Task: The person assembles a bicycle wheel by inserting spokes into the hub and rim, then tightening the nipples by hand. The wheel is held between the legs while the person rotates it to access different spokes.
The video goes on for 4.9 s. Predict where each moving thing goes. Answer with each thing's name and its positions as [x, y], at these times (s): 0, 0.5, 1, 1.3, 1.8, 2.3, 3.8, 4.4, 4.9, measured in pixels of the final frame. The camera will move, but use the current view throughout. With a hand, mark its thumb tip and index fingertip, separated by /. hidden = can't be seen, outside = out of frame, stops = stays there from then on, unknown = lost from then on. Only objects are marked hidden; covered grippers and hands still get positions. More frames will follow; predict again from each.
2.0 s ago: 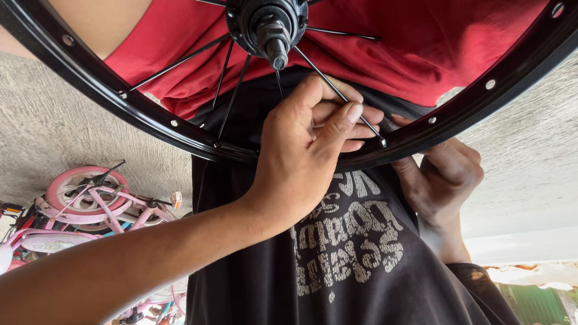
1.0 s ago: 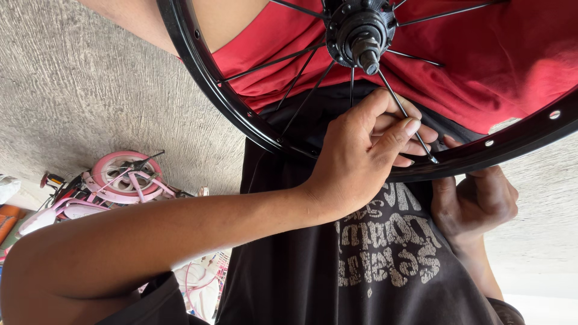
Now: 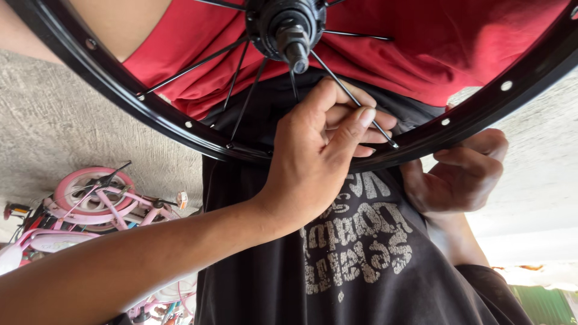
black spoked bicycle wheel: [285, 27] [284, 26] [291, 25] [294, 22] [313, 24] [324, 23] [334, 26] [343, 25] [350, 26]
left hand: [370, 109]/[370, 111] [367, 106]/[366, 108] [371, 100]/[371, 100] [377, 104]/[376, 103] [386, 102]/[387, 102] [394, 107]/[391, 106] [402, 111]/[400, 109] [407, 111]/[403, 110] [413, 111]/[407, 111]
right hand: [402, 144]/[448, 151] [419, 145]/[450, 156] [422, 144]/[427, 141] [406, 152]/[426, 135] [408, 150]/[423, 142] [413, 147]/[428, 135] [413, 151]/[451, 142] [418, 151]/[447, 139] [423, 146]/[445, 133]

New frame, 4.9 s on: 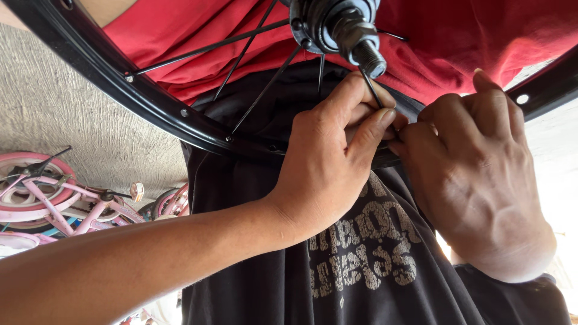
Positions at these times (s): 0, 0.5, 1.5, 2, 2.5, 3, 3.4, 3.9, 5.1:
black spoked bicycle wheel: [334, 22] [337, 16] [341, 15] [377, 26] [405, 58] [362, 23] [358, 27] [346, 19] [281, 16]
left hand: [395, 112]/[388, 111] [390, 113]/[386, 112] outside unknown
right hand: [396, 145]/[415, 134] [410, 142]/[418, 133] [389, 137]/[414, 135] [400, 141]/[418, 138] [407, 154]/[431, 142] [413, 151]/[435, 139] [427, 142]/[434, 130] [433, 165]/[453, 152] [380, 156]/[398, 138]

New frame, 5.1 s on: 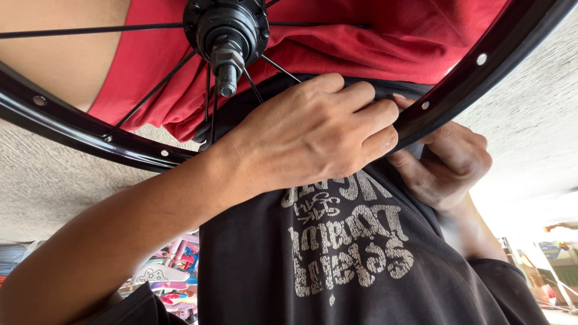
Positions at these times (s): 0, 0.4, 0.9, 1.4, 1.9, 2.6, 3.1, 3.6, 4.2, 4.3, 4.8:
black spoked bicycle wheel: [226, 32] [221, 32] [218, 37] [208, 43] [205, 43] [209, 45] [201, 45] [205, 46] [210, 49] stops
left hand: [373, 136]/[378, 122] [367, 138]/[374, 122] [367, 137]/[365, 127] [355, 141]/[346, 136] [354, 142]/[351, 131] [353, 140]/[345, 134] [350, 146]/[345, 137] [351, 144]/[349, 134] [353, 149]/[345, 141] [355, 150]/[344, 140] [357, 147]/[348, 136]
right hand: [382, 142]/[399, 118] [380, 138]/[397, 121] [377, 141]/[394, 122] [367, 145]/[384, 130] [365, 149]/[383, 130] [367, 144]/[384, 129] [365, 153]/[385, 130] [364, 144]/[384, 126] stops

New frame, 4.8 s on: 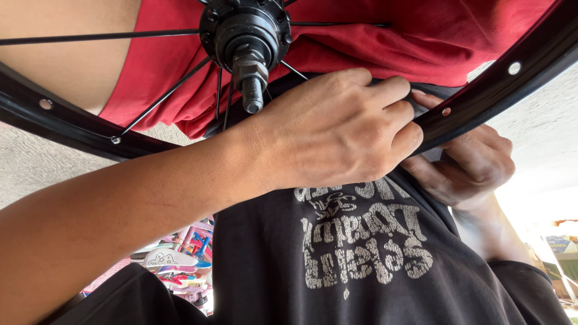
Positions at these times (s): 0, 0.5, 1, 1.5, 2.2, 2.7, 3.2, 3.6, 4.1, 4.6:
black spoked bicycle wheel: [246, 36] [248, 37] [249, 36] [247, 39] [246, 40] [246, 42] [281, 25] [236, 24] outside [250, 28]
left hand: [395, 142]/[385, 130] [394, 140]/[387, 126] [393, 142]/[387, 130] [386, 141]/[380, 131] [388, 141]/[385, 129] [391, 138]/[391, 127] [389, 130]/[379, 125] [274, 110]/[260, 102] [276, 51]/[281, 31] [292, 96]/[275, 70]
right hand: [397, 139]/[419, 123] [398, 136]/[420, 116] [398, 135]/[419, 121] [396, 140]/[416, 127] [397, 139]/[416, 129] [399, 143]/[418, 130] [412, 151]/[424, 124] [421, 21]/outside [325, 21]/outside [315, 9]/outside

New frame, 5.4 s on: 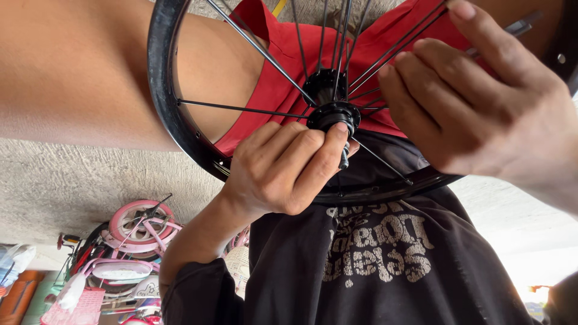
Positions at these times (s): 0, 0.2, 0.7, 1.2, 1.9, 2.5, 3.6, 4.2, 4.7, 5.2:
black spoked bicycle wheel: [332, 104] [337, 96] [352, 80] [340, 79] [325, 88] [322, 92] [320, 88] [328, 72] [339, 63] [341, 73]
left hand: [346, 139]/[344, 121] [363, 157]/[350, 121] [380, 108]/[372, 111] [368, 91]/[370, 93] [398, 97]/[399, 97] [406, 115]/[414, 98] [439, 105]/[456, 83] [388, 92]/[382, 90] [394, 90]/[385, 102] [389, 91]/[388, 79]
right hand: [405, 85]/[393, 67] [416, 95]/[402, 72] [423, 100]/[416, 97] [513, 117]/[513, 107] [522, 114]/[536, 113] [529, 129]/[531, 120] [523, 113]/[527, 99] [526, 106]/[541, 92] [435, 107]/[433, 95] [442, 122]/[461, 108]

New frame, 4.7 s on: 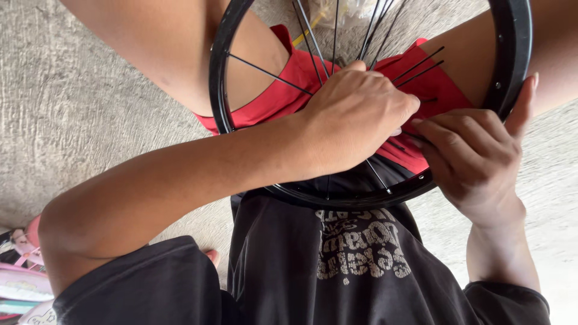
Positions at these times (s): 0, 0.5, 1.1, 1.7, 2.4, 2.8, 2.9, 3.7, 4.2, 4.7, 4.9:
black spoked bicycle wheel: [352, 86] [351, 96] [362, 90] [346, 103] [344, 105] [344, 106] [343, 106] [346, 107] stops
left hand: [396, 111]/[387, 119] [390, 113]/[390, 103] [409, 82]/[405, 75] [235, 74]/[213, 46] [225, 71]/[206, 65] [227, 72]/[205, 71] [225, 74]/[205, 73] [241, 147]/[225, 141] [244, 151]/[227, 136] [221, 148]/[220, 138] [221, 146]/[219, 138]
right hand: [421, 137]/[420, 126] [424, 152]/[441, 140] [421, 146]/[422, 147] [417, 149]/[418, 149] [412, 154]/[416, 153] [414, 155]/[417, 153] stops

